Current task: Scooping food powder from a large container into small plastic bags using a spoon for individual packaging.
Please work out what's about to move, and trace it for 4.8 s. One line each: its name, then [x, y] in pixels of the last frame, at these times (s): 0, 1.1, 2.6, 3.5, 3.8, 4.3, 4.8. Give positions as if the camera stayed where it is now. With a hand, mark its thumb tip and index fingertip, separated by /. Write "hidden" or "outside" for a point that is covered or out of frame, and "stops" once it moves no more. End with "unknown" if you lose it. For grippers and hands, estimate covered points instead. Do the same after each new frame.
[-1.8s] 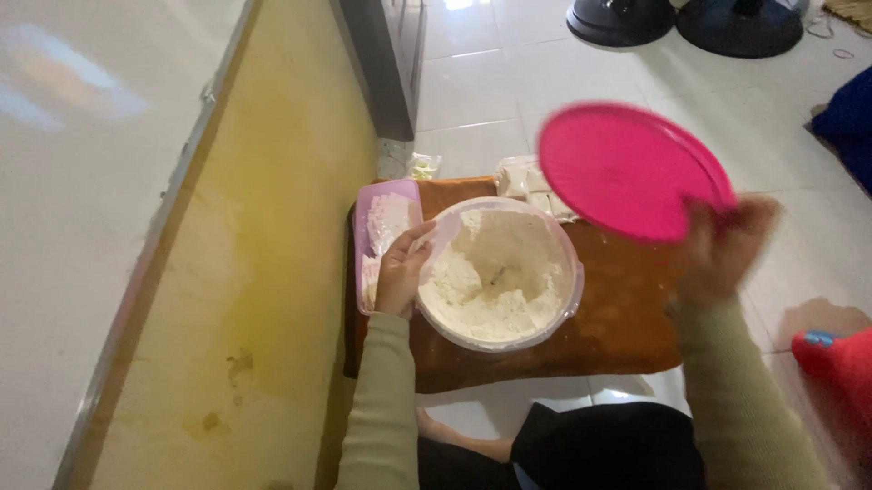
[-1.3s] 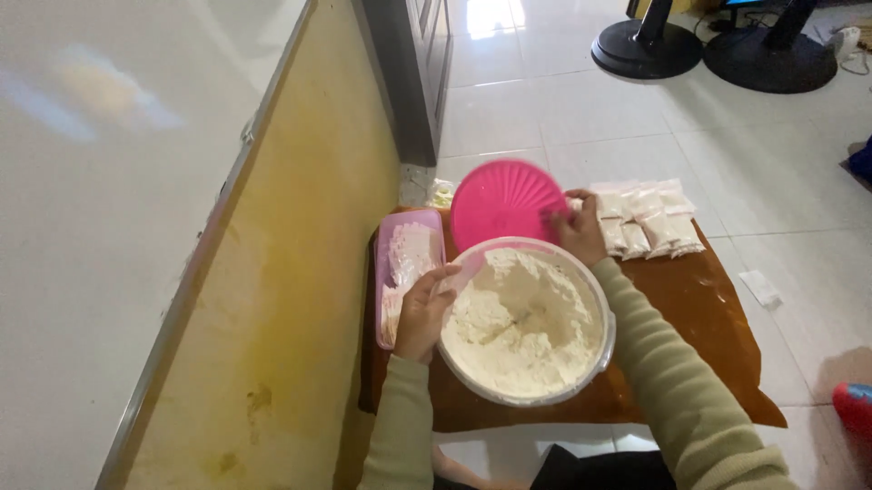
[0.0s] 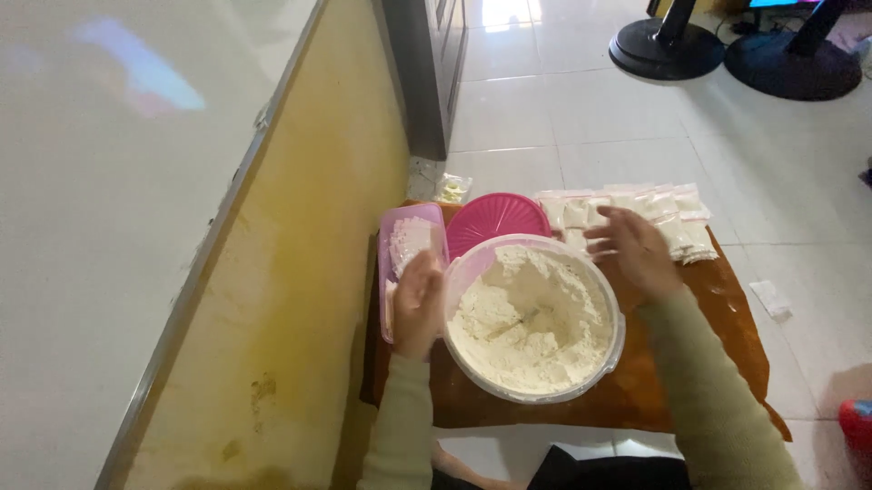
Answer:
purple tray of empty bags: [410, 269] [421, 296] [407, 331] [409, 339] stops
left hand: [440, 270]/[430, 249] [390, 356]/[379, 339] [377, 399]/[376, 402] [371, 407]/[369, 389] [378, 358]/[372, 347] [400, 306]/[408, 318] [387, 302]/[395, 307]
right hand: [621, 211]/[602, 208] [587, 292]/[586, 247] [585, 290]/[591, 246] [585, 313]/[602, 262] [579, 308]/[599, 262] stops

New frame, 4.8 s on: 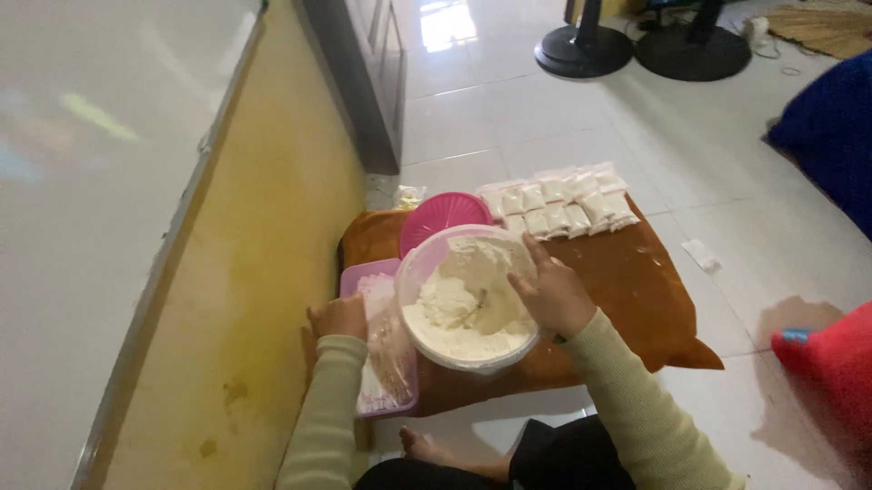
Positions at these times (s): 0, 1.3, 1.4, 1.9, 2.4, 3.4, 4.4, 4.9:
small clear zip bag: hidden [469, 293] [469, 291] [468, 293] [464, 295] [477, 274] [476, 289] [476, 288]
left hand: [351, 307]/[360, 312] [453, 281]/[453, 275] [452, 280]/[453, 282] [452, 280]/[454, 284] [449, 281]/[451, 282] [494, 290]/[463, 253] [497, 301]/[471, 285] [496, 301]/[472, 282]
right hand: [513, 277]/[526, 236] [486, 284]/[489, 251] [487, 280]/[487, 251] [484, 280]/[484, 259] [474, 292]/[472, 292] [508, 268]/[488, 280] [485, 282]/[486, 307] [486, 280]/[493, 311]

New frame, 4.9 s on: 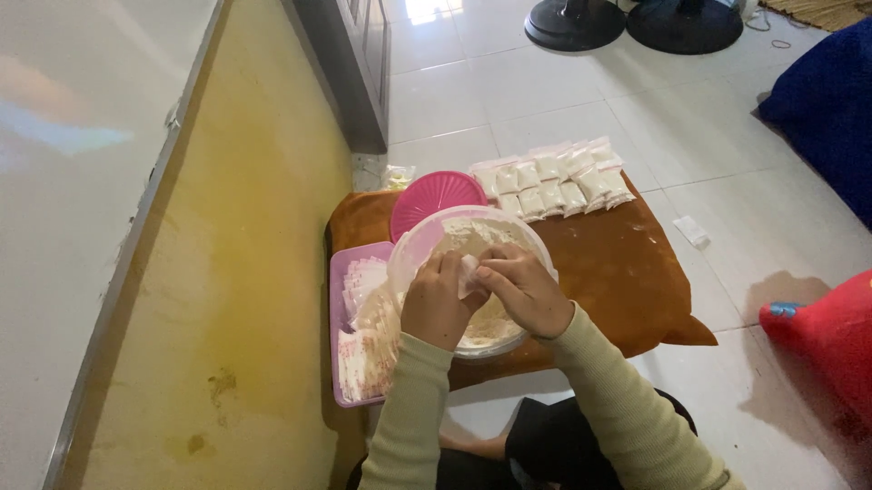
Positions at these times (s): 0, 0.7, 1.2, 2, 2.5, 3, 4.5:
small clear zip bag: [467, 274] [466, 273] [412, 260] [408, 257] [409, 260] [408, 261] [453, 264]
long metal spoon: hidden hidden [472, 281] [461, 251] [462, 253] [462, 259] [541, 222]
left hand: [488, 286]/[463, 267] [485, 284]/[458, 269] [442, 249]/[420, 256] [439, 250]/[419, 254] [434, 251]/[423, 251] [435, 252]/[423, 250] [483, 274]/[442, 251]
right hand: [478, 265]/[485, 298] [476, 270]/[473, 294] [487, 285]/[479, 247] [477, 245]/[473, 237] [479, 245]/[475, 241] [480, 251]/[476, 248] [587, 213]/[586, 195]

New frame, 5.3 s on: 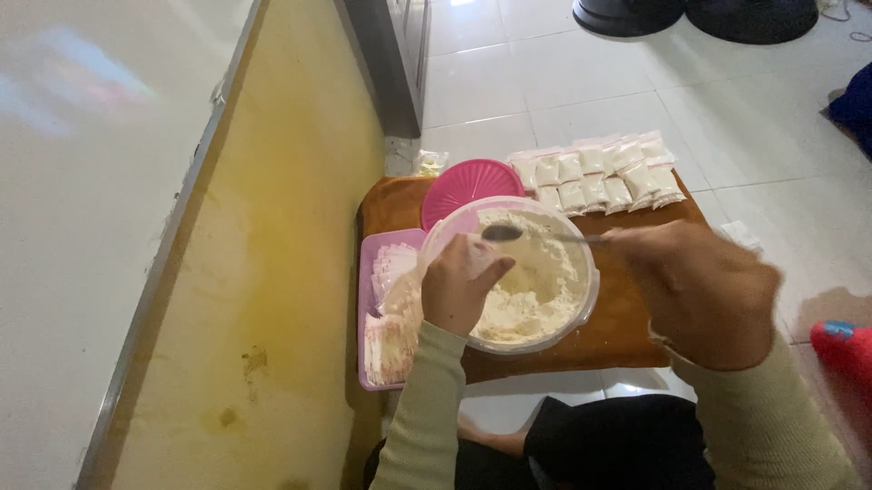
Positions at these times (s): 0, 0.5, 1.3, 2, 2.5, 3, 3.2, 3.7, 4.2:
small clear zip bag: [480, 255] [444, 249] [436, 250] [439, 251] [473, 251] [490, 257] [491, 260] [484, 252] [472, 243]
long metal spoon: [565, 237] [503, 243] [498, 253] [505, 249] [577, 220] [584, 222] [552, 248] [580, 222] [514, 241]
left hand: [514, 259]/[482, 258] [481, 242]/[453, 244] [461, 247]/[455, 243] [470, 243]/[457, 244] [499, 252]/[478, 246] [517, 268]/[480, 241] [518, 266]/[491, 256] [511, 260]/[483, 260] [500, 244]/[474, 258]
right hand: [620, 239]/[626, 252] [527, 242]/[522, 238] [522, 249]/[518, 242] [530, 243]/[531, 240] [635, 210]/[633, 198] [650, 210]/[650, 197] [593, 250]/[596, 247] [639, 228]/[648, 235] [525, 238]/[519, 232]

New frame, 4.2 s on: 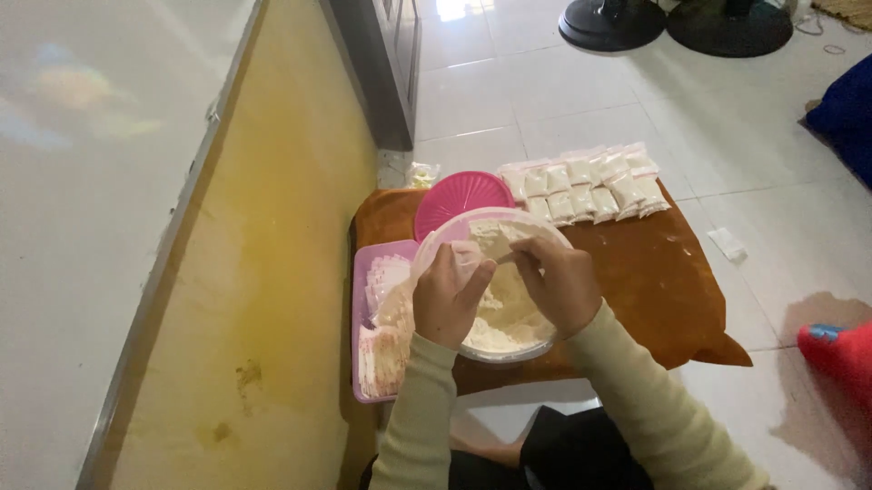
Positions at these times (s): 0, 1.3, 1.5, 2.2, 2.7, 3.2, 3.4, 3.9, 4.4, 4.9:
small clear zip bag: [465, 260] [441, 263] [443, 264] [444, 266] [473, 265] [482, 271] [482, 272] [445, 256] [438, 263] [443, 263]
long metal spoon: [505, 257] [496, 263] [493, 266] [499, 263] [570, 232] [563, 252] [547, 266] [524, 249] [494, 263] [491, 269]
left hand: [493, 260]/[467, 274] [476, 262]/[453, 253] [478, 262]/[458, 251] [474, 262]/[457, 258] [497, 273]/[470, 270] [508, 282]/[476, 258] [507, 279]/[479, 273] [467, 255]/[460, 252] [470, 262]/[451, 254] [474, 264]/[459, 255]
right hand: [516, 254]/[511, 249] [515, 259]/[511, 250] [509, 260]/[506, 252] [523, 256]/[522, 251] [624, 229]/[624, 212] [614, 249]/[621, 236] [588, 279]/[586, 273] [551, 243]/[552, 243] [513, 253]/[511, 254] [508, 267]/[505, 261]

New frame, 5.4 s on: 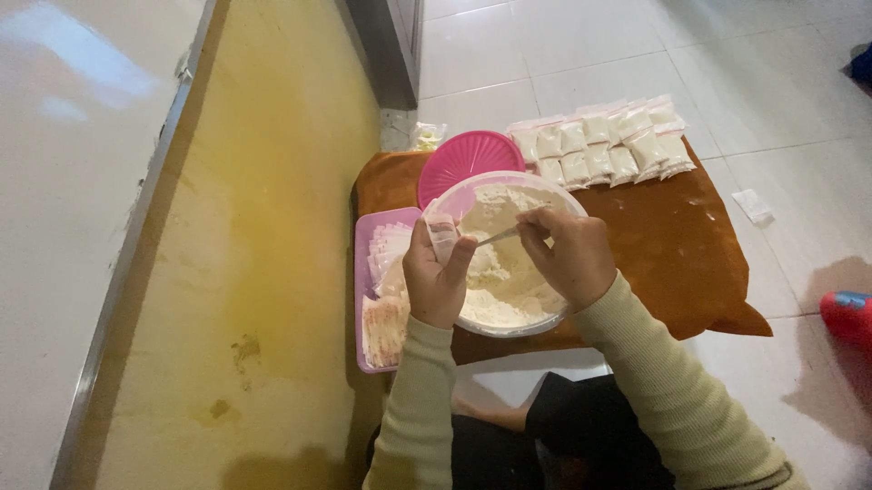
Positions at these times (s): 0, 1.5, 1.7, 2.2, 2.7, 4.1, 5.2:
small clear zip bag: [441, 237] [486, 239] [471, 238] [461, 243] [460, 244] [446, 239] [449, 241]
long metal spoon: [501, 235] [568, 223] [564, 205] [513, 226] [512, 226] [501, 234] [505, 236]
left hand: [474, 235]/[459, 227] [512, 244]/[480, 254] [504, 237]/[475, 241] [502, 245]/[470, 245] [501, 246]/[472, 245] [480, 238]/[462, 226] [483, 239]/[465, 226]
right hand: [521, 225]/[524, 224] [621, 225]/[623, 241] [606, 195]/[606, 198] [535, 215]/[535, 210] [540, 213]/[537, 209] [519, 228]/[517, 221] [528, 223]/[528, 222]

